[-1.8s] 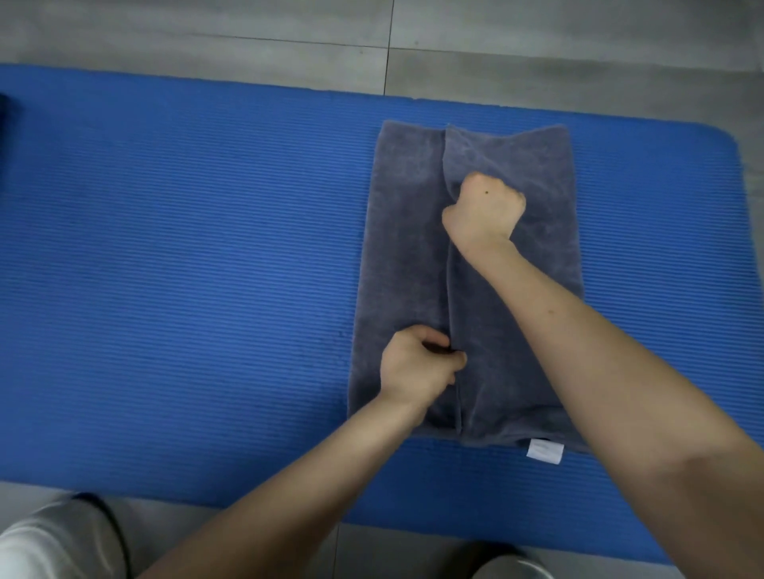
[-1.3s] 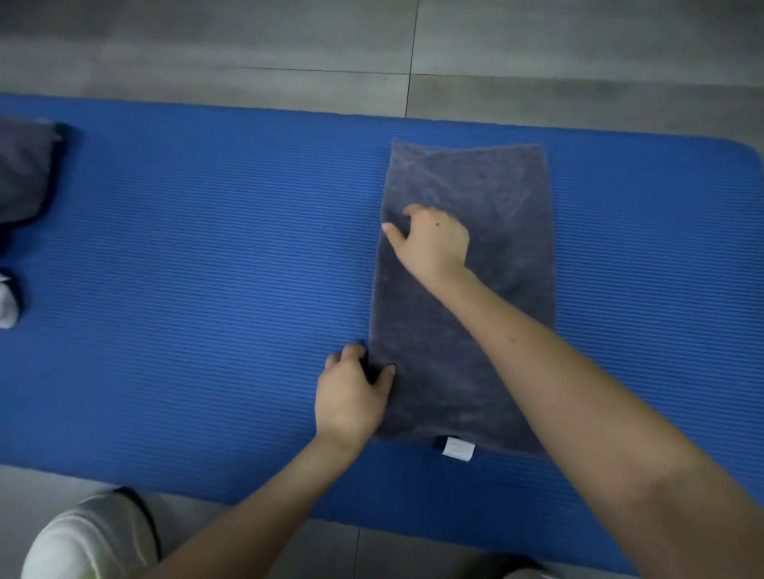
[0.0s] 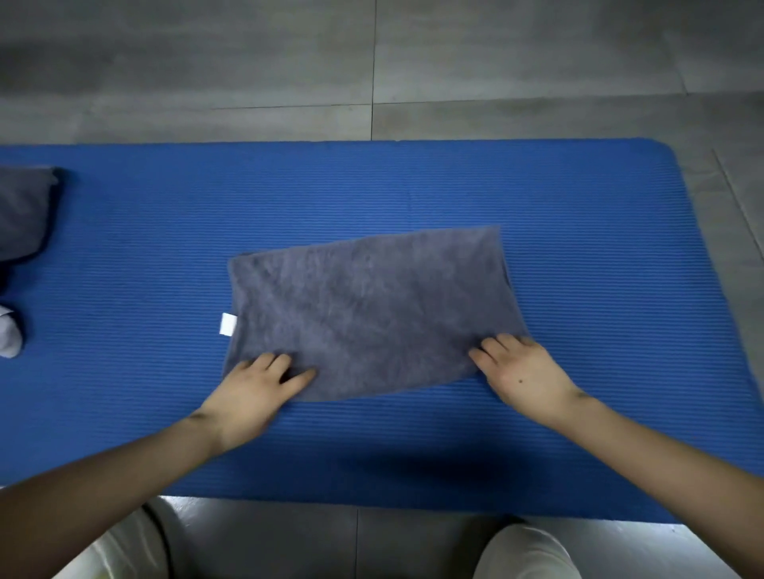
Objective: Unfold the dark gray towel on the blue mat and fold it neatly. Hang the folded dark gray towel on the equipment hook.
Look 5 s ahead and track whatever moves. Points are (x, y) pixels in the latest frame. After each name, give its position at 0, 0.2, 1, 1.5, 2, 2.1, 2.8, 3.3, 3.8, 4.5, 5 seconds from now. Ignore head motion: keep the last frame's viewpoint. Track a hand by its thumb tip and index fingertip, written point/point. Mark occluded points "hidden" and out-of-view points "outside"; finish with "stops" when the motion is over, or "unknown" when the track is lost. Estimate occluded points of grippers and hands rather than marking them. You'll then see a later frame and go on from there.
dark gray towel: (372, 313) (420, 343) (432, 314) (432, 310) (478, 249) (492, 221) (460, 102) hidden hidden hidden hidden
left hand: (263, 418)/(306, 369) (248, 410)/(292, 385) (317, 249)/(316, 248) (428, 361)/(424, 329) (475, 238)/(461, 227) (489, 204)/(467, 199) (473, 81)/(426, 71) unknown
right hand: (503, 374)/(486, 360) (526, 435)/(514, 432) (536, 300)/(541, 296) (478, 359)/(478, 334) (552, 232)/(583, 227) (553, 248)/(578, 265) (480, 122)/(535, 115) unknown

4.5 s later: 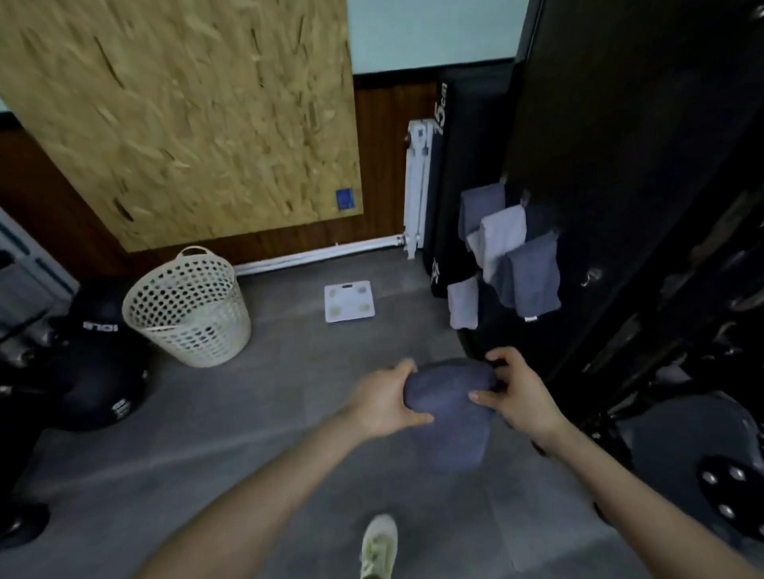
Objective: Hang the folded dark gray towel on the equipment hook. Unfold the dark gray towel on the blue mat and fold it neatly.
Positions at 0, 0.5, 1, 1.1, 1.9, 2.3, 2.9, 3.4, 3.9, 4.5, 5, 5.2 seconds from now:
dark gray towel: (451, 408) (522, 286) (575, 277) (576, 276) (577, 281) (575, 281) (575, 291) (577, 291) (579, 283) hidden hidden hidden
left hand: (433, 415)/(412, 375) (510, 297)/(499, 269) (568, 276)/(553, 266) (566, 278)/(554, 265) (575, 276)/(564, 271) (572, 277)/(564, 273) (567, 284)/(560, 269) (576, 277)/(569, 276) (480, 277)/(478, 277) (278, 510)/(276, 500) outside outside
right hand: (470, 399)/(484, 364) (537, 280)/(532, 266) (585, 278)/(584, 268) (588, 275)/(587, 264) (604, 288)/(596, 274) (598, 285)/(585, 279) (594, 295)/(578, 283) (602, 291)/(582, 281) (520, 282)/(507, 278) (344, 415)/(340, 409) (221, 556)/(232, 539) outside/(162, 578)

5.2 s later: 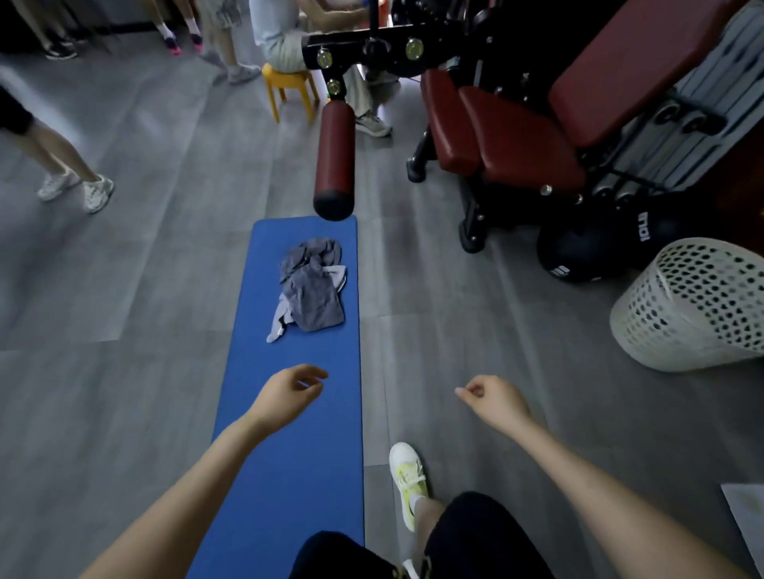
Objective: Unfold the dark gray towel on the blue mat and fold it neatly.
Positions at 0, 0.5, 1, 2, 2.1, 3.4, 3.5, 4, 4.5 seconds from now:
dark gray towel with white logo: (313, 295) (313, 295) (313, 295) (313, 295) (313, 295) (315, 288) (315, 289) (279, 326) (244, 421)
left hand: (320, 382)/(328, 376) (242, 288)/(248, 286) (134, 243)/(145, 246) (162, 271)/(164, 274) (185, 273)/(187, 277) (295, 309)/(298, 309) (296, 308)/(297, 309) (265, 336)/(264, 336) (229, 462)/(229, 461)
right hand: (455, 387)/(465, 395) (370, 299)/(380, 309) (233, 285)/(226, 293) (171, 315)/(173, 325) (191, 317)/(194, 326) (271, 354)/(273, 358) (271, 354)/(272, 358) (261, 362)/(275, 364) (250, 489)/(260, 485)

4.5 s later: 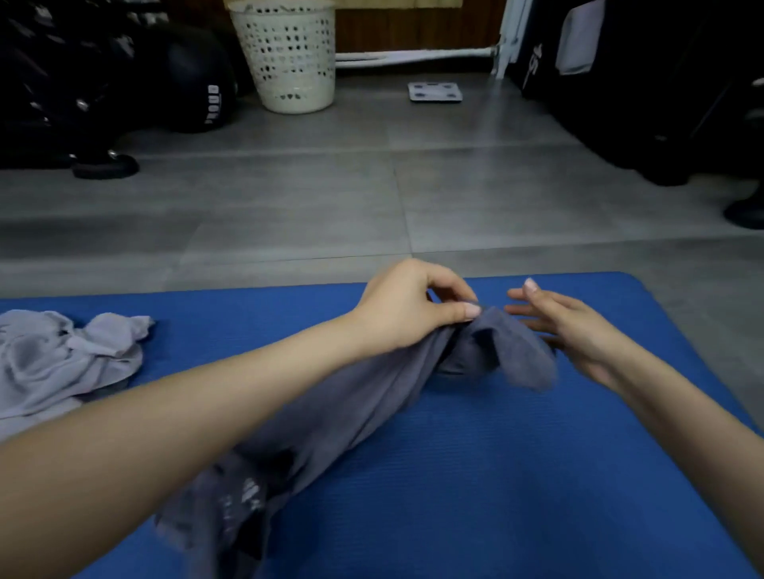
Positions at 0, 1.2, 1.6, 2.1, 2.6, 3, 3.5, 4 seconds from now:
dark gray towel with white logo: (352, 400) (444, 403) (452, 356) (447, 360) (462, 355) (465, 361) (499, 376) (516, 382)
left hand: (480, 312)/(478, 308) (423, 321)/(420, 314) (436, 300)/(432, 284) (429, 461)/(423, 420) (397, 356)/(405, 351) (466, 440)/(470, 422) (443, 481)/(463, 453) (357, 413)/(351, 394)
right hand: (522, 284)/(502, 295) (623, 338)/(631, 333) (605, 305)/(637, 287) (580, 411)/(597, 413) (655, 392)/(671, 384) (659, 467)/(660, 443) (668, 470)/(658, 447) (422, 416)/(432, 397)

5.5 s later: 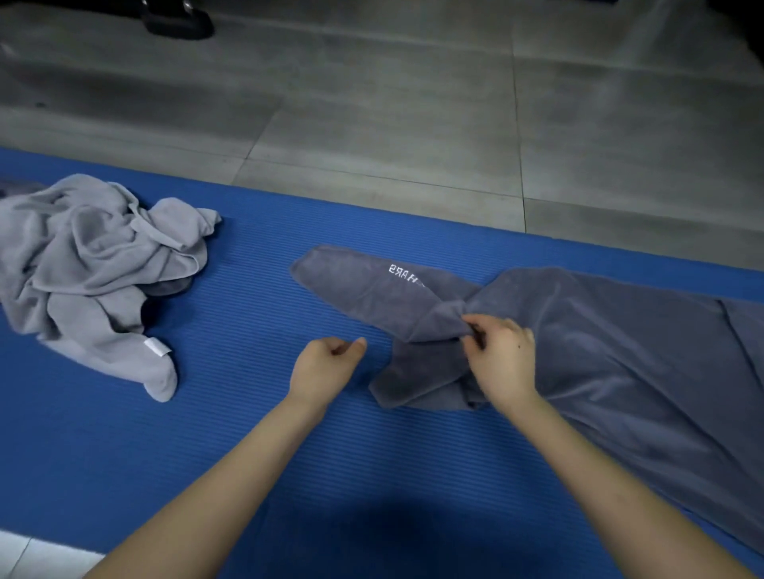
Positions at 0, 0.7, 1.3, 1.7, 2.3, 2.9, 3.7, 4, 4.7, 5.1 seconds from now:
dark gray towel with white logo: (561, 364) (500, 360) (481, 380) (464, 375) (460, 312) (487, 339) (492, 357) (492, 360) (498, 380) (528, 379)
left hand: (363, 334)/(354, 365) (197, 416)/(202, 394) (286, 285)/(290, 276) (281, 274)/(283, 272) (301, 357)/(298, 345) (211, 415)/(214, 420) (287, 443)/(298, 416) (279, 442)/(288, 432) (389, 455)/(399, 433) (492, 449)/(498, 436)
right hand: (467, 331)/(463, 322) (466, 436)/(453, 419) (467, 287)/(472, 271) (469, 302)/(471, 298) (447, 339)/(446, 333) (463, 407)/(453, 408) (458, 442)/(465, 438) (465, 442)/(466, 448) (575, 546)/(567, 529) (662, 506)/(659, 504)

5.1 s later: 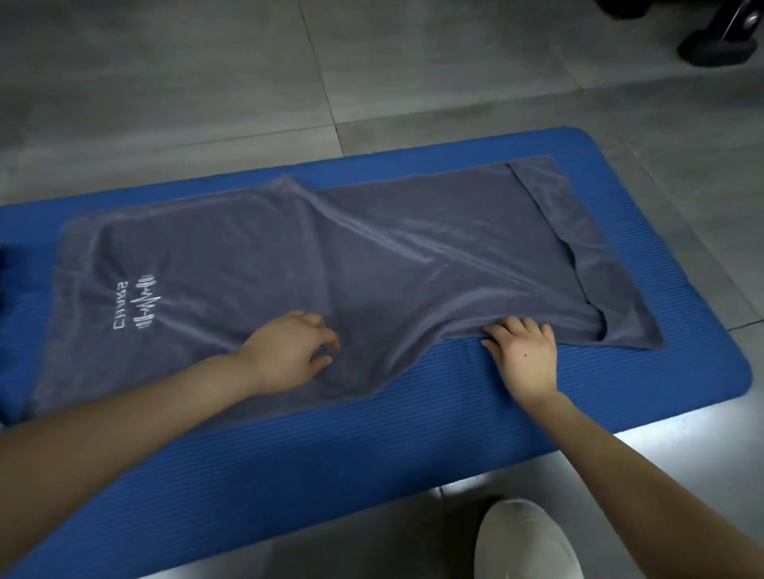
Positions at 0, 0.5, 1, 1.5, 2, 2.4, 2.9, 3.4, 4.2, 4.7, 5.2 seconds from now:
dark gray towel with white logo: (352, 281) (402, 282) (386, 278) (383, 272) (399, 262) (406, 264) (395, 275) (386, 279) (292, 300) (209, 314) (198, 324)
left hand: (337, 350)/(345, 338) (394, 316)/(407, 298) (417, 269)/(398, 259) (420, 266)/(405, 249) (448, 246)/(428, 225) (453, 251)/(437, 228) (467, 295)/(466, 271) (387, 298)/(386, 281) (11, 402)/(0, 404) (23, 428)/(31, 422) (3, 410)/(7, 408)
right hand: (489, 336)/(494, 337) (517, 357)/(518, 364) (548, 220)/(550, 222) (550, 167)/(560, 172) (573, 167)/(579, 157) (632, 307)/(650, 301) (661, 329)/(651, 310) (516, 312)/(519, 307) (129, 272)/(136, 247) (83, 236)/(88, 199) (101, 210)/(83, 212)

